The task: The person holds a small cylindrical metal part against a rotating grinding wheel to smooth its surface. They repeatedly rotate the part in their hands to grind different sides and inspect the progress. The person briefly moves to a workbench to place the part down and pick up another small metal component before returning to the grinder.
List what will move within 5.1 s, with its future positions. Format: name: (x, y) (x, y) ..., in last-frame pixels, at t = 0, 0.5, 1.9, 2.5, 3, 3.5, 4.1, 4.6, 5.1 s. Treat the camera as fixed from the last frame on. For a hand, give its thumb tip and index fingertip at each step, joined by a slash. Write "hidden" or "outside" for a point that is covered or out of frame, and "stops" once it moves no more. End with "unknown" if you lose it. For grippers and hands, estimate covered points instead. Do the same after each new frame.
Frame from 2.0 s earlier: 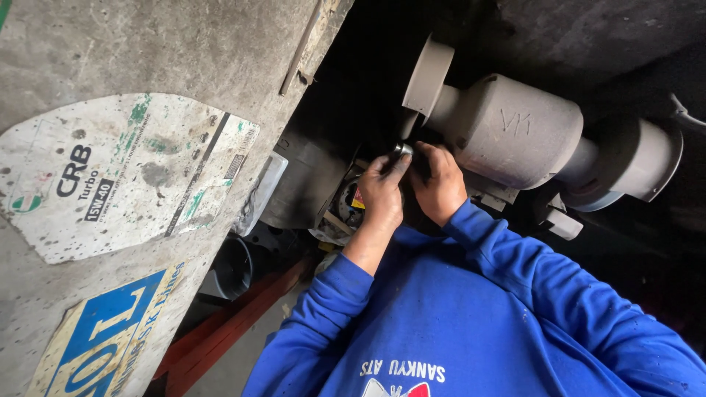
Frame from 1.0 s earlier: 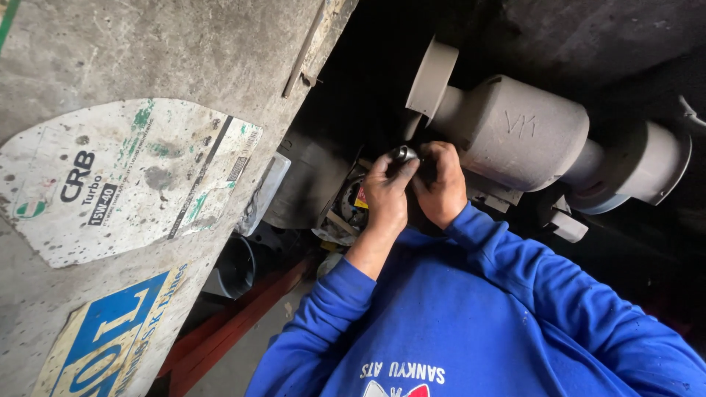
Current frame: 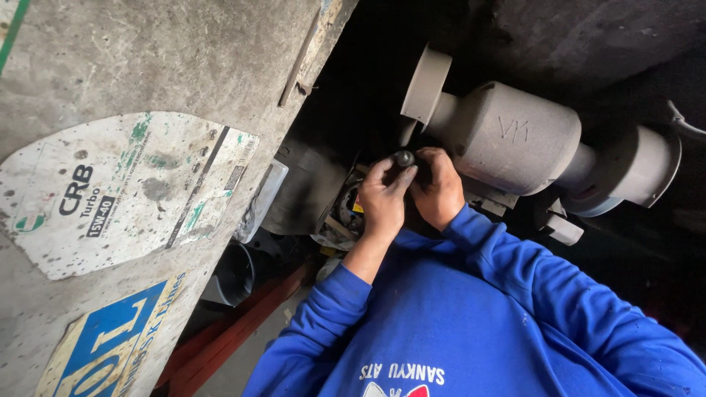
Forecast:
left hand: (417, 167)/(404, 159) (409, 165)/(399, 161) (387, 143)/(389, 149) (397, 148)/(399, 153) (393, 146)/(390, 146) (392, 143)/(388, 144) stops
right hand: (409, 176)/(418, 153) (398, 176)/(410, 158) (394, 161)/(396, 158) (405, 165)/(409, 162) (402, 167)/(411, 156) (404, 159)/(409, 156) stops

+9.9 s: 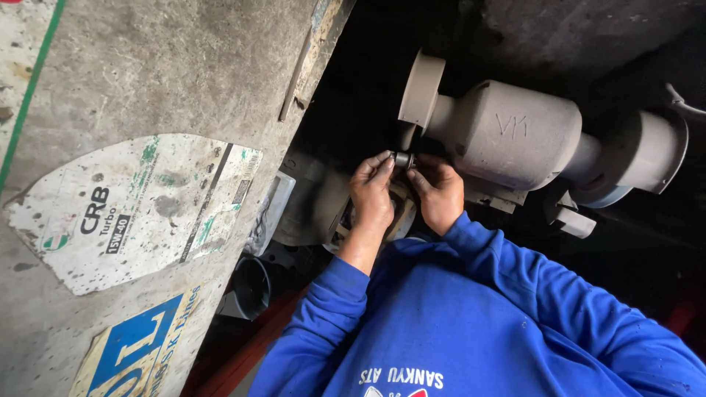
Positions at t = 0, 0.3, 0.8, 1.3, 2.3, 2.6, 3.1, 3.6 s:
left hand: (393, 159)/(388, 151) (394, 153)/(389, 147) (394, 167)/(391, 160) (403, 172)/(394, 166) (392, 144)/(388, 150) (393, 145)/(391, 151) (388, 151)/(389, 139) (400, 170)/(393, 155)
right hand: (404, 171)/(411, 161) (405, 162)/(405, 157) (409, 179)/(417, 169) (408, 183)/(412, 169) (403, 155)/(400, 161) (402, 157)/(399, 161) (399, 167)/(406, 156) (412, 162)/(407, 158)

